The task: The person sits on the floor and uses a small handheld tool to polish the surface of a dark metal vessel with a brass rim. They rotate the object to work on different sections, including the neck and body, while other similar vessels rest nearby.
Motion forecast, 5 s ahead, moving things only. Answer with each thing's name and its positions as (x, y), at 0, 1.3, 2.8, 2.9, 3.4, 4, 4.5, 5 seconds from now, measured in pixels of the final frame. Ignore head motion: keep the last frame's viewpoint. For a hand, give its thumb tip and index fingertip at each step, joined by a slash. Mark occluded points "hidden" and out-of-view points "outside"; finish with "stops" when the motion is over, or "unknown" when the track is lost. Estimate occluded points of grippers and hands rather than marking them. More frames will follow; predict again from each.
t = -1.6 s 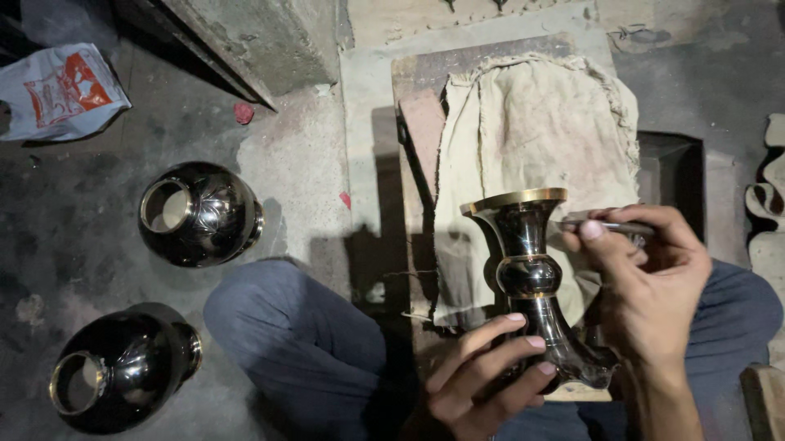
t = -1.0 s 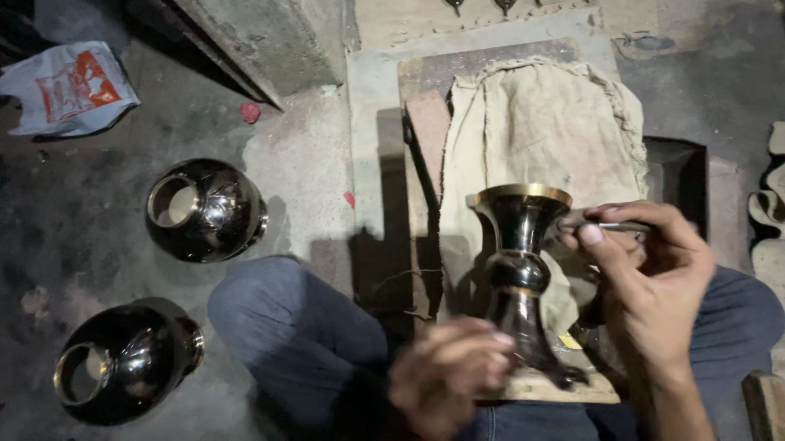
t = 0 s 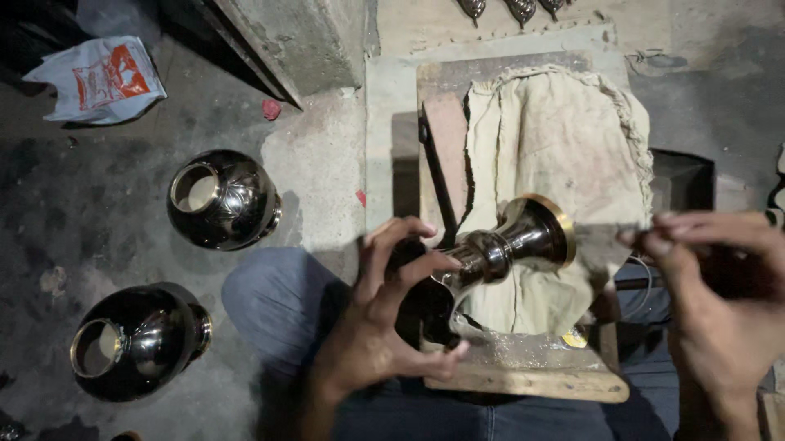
slim metal hand tool: (662, 233) (608, 248) (610, 245) (611, 247) (611, 251) (615, 257) stops
left hand: (462, 353)/(446, 257) (445, 322)/(455, 226) (447, 312)/(458, 216) stops
right hand: (652, 235)/(668, 235) (561, 255)/(566, 236) (571, 259)/(570, 257) (573, 263)/(574, 261) (575, 264)/(579, 265) (579, 269)/(584, 269) (580, 275)/(581, 263) (587, 281)/(585, 279)

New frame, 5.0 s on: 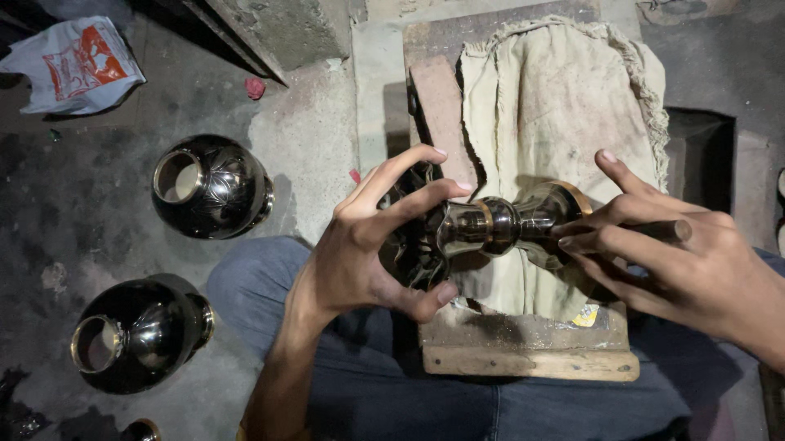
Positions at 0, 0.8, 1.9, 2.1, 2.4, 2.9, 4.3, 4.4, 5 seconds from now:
dark flared metal vessel with brass rim: (495, 225) (496, 227) (493, 281) (497, 285) (500, 284) (500, 277) (530, 303) stops
slim metal hand tool: (623, 230) (614, 224) (707, 312) (632, 300) (613, 278) hidden (621, 282) stops
left hand: (445, 294)/(454, 196) (450, 298)/(457, 201) (496, 404)/(433, 325) (512, 407)/(442, 336) (513, 409)/(443, 334) (449, 375)/(434, 313) (488, 370)/(482, 357) (484, 370)/(479, 353) (498, 387)/(494, 378)
right hand: (595, 255)/(592, 252) (619, 274)/(581, 236) (696, 271)/(681, 294) (583, 279)/(608, 308) (550, 259)/(579, 281) outside (598, 266)/(611, 273) (598, 267)/(610, 275) (593, 269)/(608, 276)

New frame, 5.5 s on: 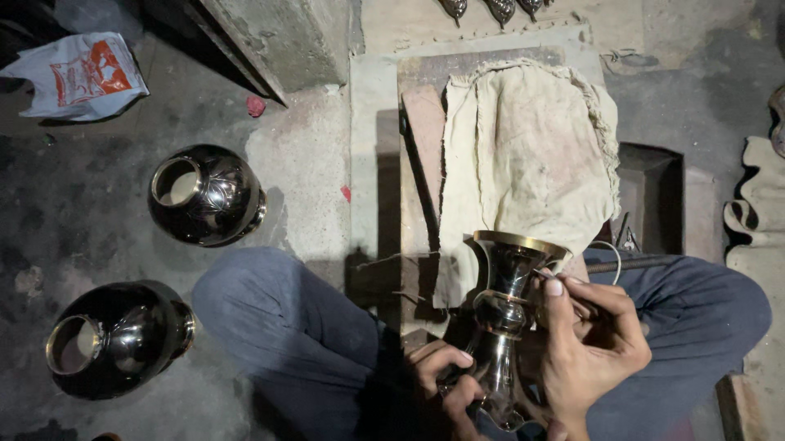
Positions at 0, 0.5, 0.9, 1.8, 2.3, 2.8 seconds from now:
left hand: (479, 390)/(471, 380) (481, 386)/(471, 385) (479, 386)/(470, 385) (476, 382)/(469, 379) (532, 404)/(483, 365) (536, 398)/(495, 369)
right hand: (558, 280)/(569, 286) (556, 281)/(566, 284) (552, 284)/(564, 285) (544, 283)/(558, 288) (572, 290)/(582, 281) (552, 291)/(563, 283)

